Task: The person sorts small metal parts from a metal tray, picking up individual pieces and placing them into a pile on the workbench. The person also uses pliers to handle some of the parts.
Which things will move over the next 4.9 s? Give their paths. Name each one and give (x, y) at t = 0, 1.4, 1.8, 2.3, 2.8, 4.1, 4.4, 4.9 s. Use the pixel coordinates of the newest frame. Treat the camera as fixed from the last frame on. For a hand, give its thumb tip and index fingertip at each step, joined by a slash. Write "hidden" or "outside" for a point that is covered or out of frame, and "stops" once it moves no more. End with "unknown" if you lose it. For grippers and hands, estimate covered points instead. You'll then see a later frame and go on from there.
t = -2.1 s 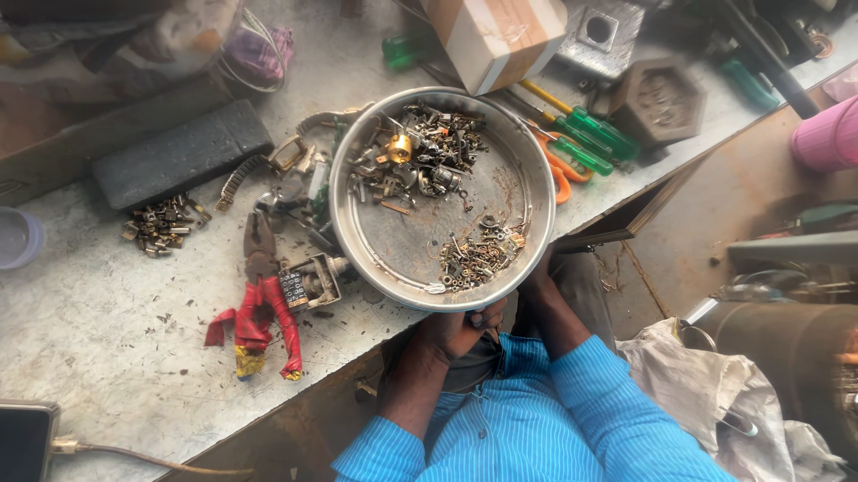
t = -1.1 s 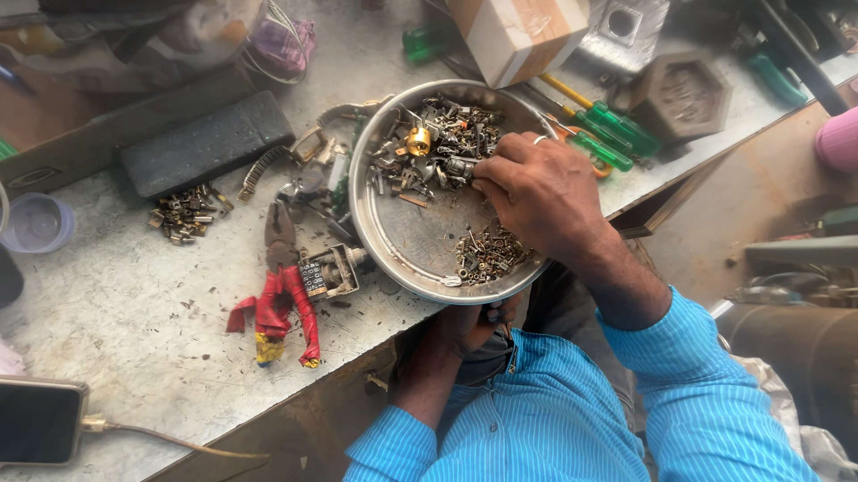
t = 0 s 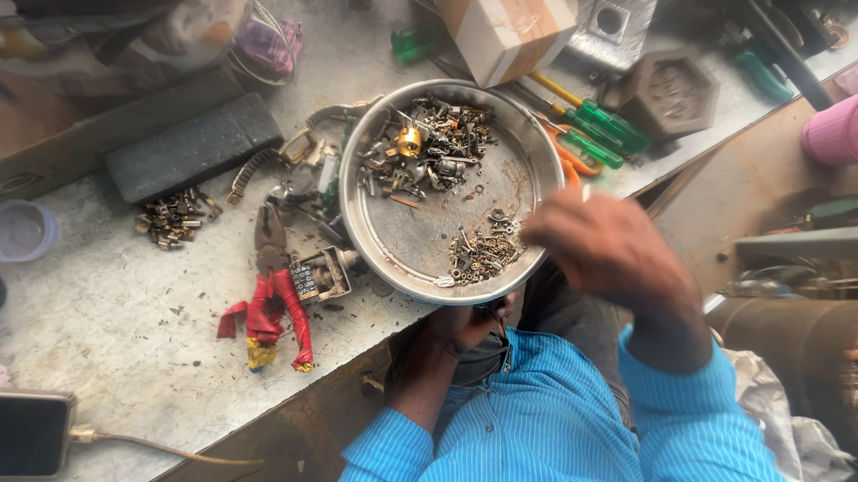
left hand: (488, 269)/(505, 275) (472, 264)/(498, 259) (477, 265)/(516, 257) (469, 265)/(477, 280) (472, 279)/(483, 286) (482, 266)/(496, 275) (483, 271)/(497, 280) (480, 277)/(493, 288)
right hand: (535, 239)/(529, 236) (543, 268)/(534, 258) (565, 308)/(559, 280) (527, 186)/(522, 177) (496, 164)/(476, 148) (529, 216)/(531, 203) (580, 246)/(586, 236) (521, 247)/(531, 238)

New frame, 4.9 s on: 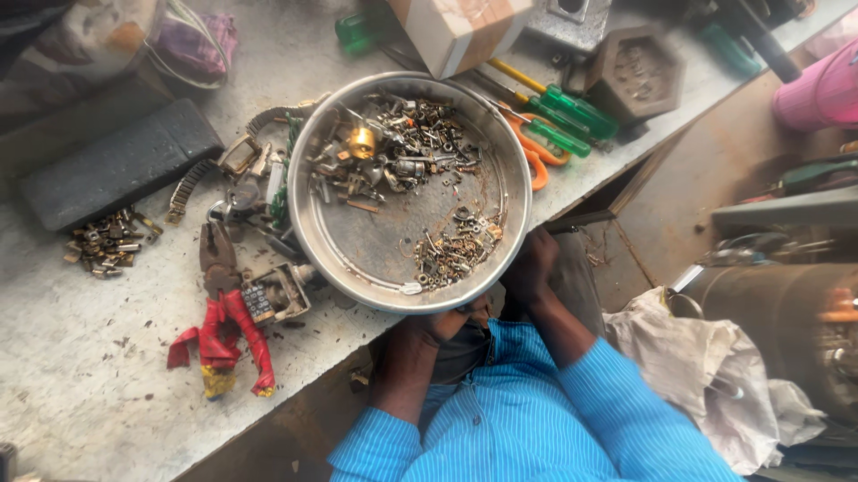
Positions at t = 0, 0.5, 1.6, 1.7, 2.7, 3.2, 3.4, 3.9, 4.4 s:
left hand: (456, 271)/(469, 280) (451, 259)/(464, 263) (484, 259)/(479, 277) (483, 260)/(480, 277) (482, 260)/(481, 281) (471, 255)/(476, 278) (473, 256)/(475, 279) (473, 255)/(475, 279) (471, 250)/(467, 278)
right hand: (495, 237)/(505, 227) (504, 197)/(496, 183) (460, 182)/(455, 168) (459, 180)/(456, 168) (530, 293)/(528, 290) (493, 200)/(507, 171) (523, 189)/(507, 167) (522, 192)/(520, 164) (490, 199)/(492, 184)

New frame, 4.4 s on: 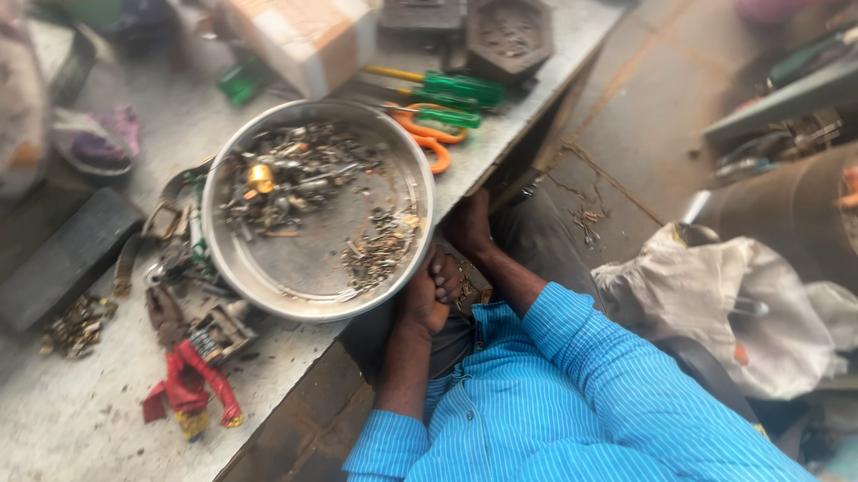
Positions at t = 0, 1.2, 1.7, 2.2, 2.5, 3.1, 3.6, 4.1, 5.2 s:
small metal sleeve: hidden (463, 234) (482, 252) hidden hidden hidden hidden hidden hidden
left hand: (430, 242)/(435, 269) (423, 242)/(429, 268) (414, 247)/(434, 251) (421, 241)/(458, 231) (420, 241)/(456, 223) (407, 239)/(453, 217) (407, 239)/(456, 217) (425, 245)/(462, 234) (431, 249)/(442, 257)
right hand: (436, 189)/(436, 174) (466, 240)/(464, 232) (492, 252)/(480, 252) (498, 250)/(483, 238) (491, 234)/(485, 218) (372, 177)/(357, 171) (365, 178)/(359, 167) (386, 160)/(386, 155) (431, 202)/(437, 181)

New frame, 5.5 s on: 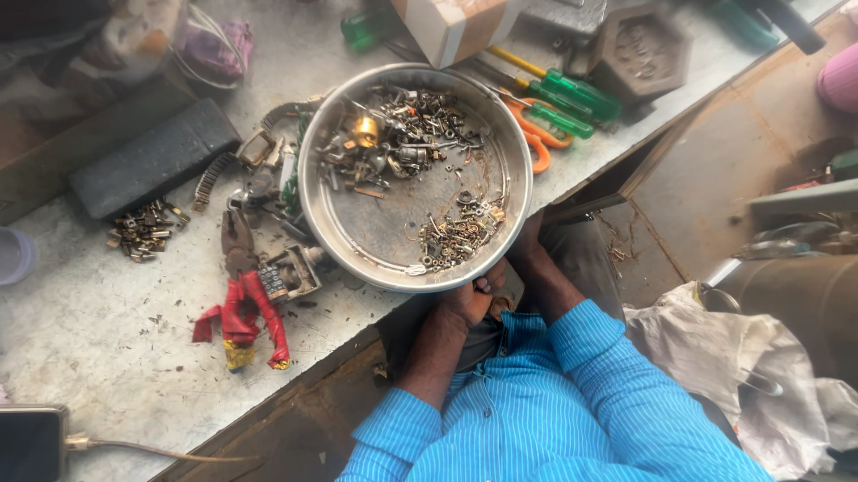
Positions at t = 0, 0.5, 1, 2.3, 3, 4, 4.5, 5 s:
handful of small metal parts: hidden (486, 282) hidden (378, 299) (392, 298) (383, 298) (377, 308) (377, 308)
left hand: (479, 245)/(487, 255) (486, 242)/(497, 246) (510, 235)/(514, 267) (319, 243)/(369, 213) (350, 241)/(385, 206) (341, 248)/(364, 233) (340, 247)/(362, 244) (341, 246)/(362, 244)
right hand: (495, 187)/(503, 168) (535, 249)/(538, 242) (557, 258)/(556, 259) (464, 162)/(460, 135) (458, 125)/(448, 119) (471, 141)/(467, 127) (441, 162)/(439, 140) (460, 156)/(451, 139)

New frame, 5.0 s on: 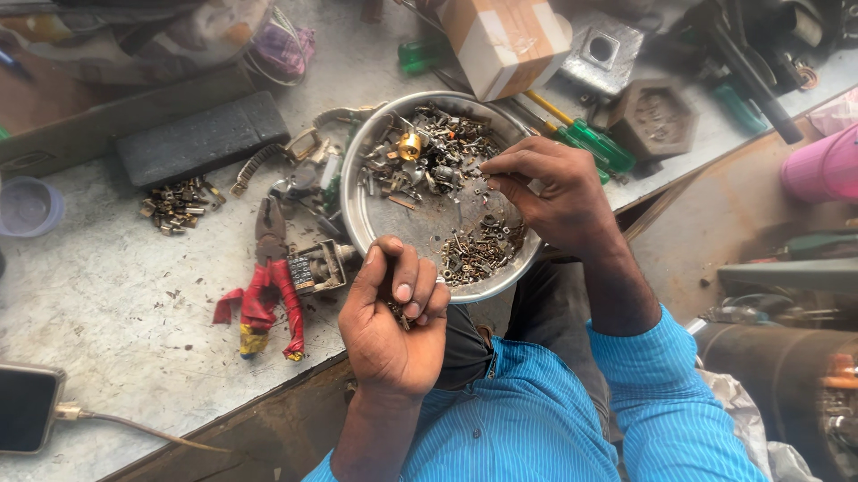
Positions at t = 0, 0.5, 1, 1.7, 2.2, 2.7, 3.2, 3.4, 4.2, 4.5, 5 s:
small brass connector: (485, 177) (504, 183) (509, 195) (476, 252) (464, 249) (459, 248) (456, 246) (454, 244) (439, 248) (379, 240) (373, 241)
left hand: (372, 251)/(394, 252) (372, 252)/(402, 256) (410, 256)/(433, 253) (470, 262)/(466, 243) (458, 258)/(453, 244) (454, 258)/(454, 248) (449, 254)/(449, 248) (444, 250)/(443, 247) (430, 257)/(432, 252) (374, 252)/(391, 246) (364, 252)/(383, 246)
right hand: (490, 185)/(485, 168) (508, 190)/(505, 178) (513, 195)/(506, 195) (481, 262)/(478, 244) (472, 260)/(469, 239) (469, 261)/(467, 243) (465, 251)/(465, 234) (487, 237)/(487, 222) (502, 224)/(502, 208) (512, 216)/(502, 198) (523, 213)/(513, 196)

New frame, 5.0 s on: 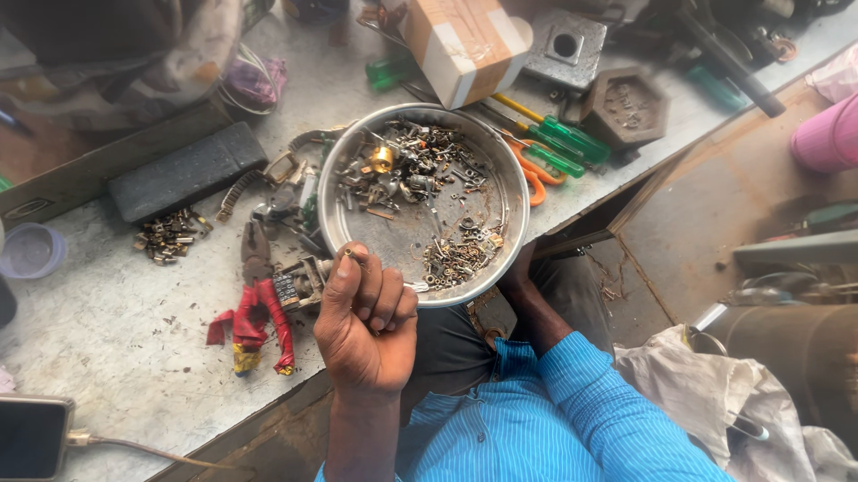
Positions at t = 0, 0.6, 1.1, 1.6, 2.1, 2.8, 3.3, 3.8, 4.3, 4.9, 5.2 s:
small brass connector: (350, 253) (349, 253) (345, 254) (347, 261) (433, 272) (496, 304) (482, 286) (467, 275) (458, 254) (452, 250) (450, 250)
left hand: (342, 264)/(360, 257) (344, 265)/(363, 258) (341, 265)/(358, 259) (342, 271)/(361, 264) (425, 275)/(424, 265) (496, 316)/(496, 290) (476, 293)/(474, 281) (463, 278)/(460, 277) (453, 260)/(448, 257) (446, 254)/(443, 254) (441, 253)/(440, 256)
right hand: (514, 213)/(504, 197) (491, 224)/(499, 208) (493, 225)/(501, 209) (485, 290)/(488, 279) (509, 324)/(522, 307) (502, 317)/(506, 305) (492, 298)/(491, 282) (474, 277)/(480, 264) (467, 255)/(468, 245) (460, 253)/(464, 240) (459, 250)/(461, 239)

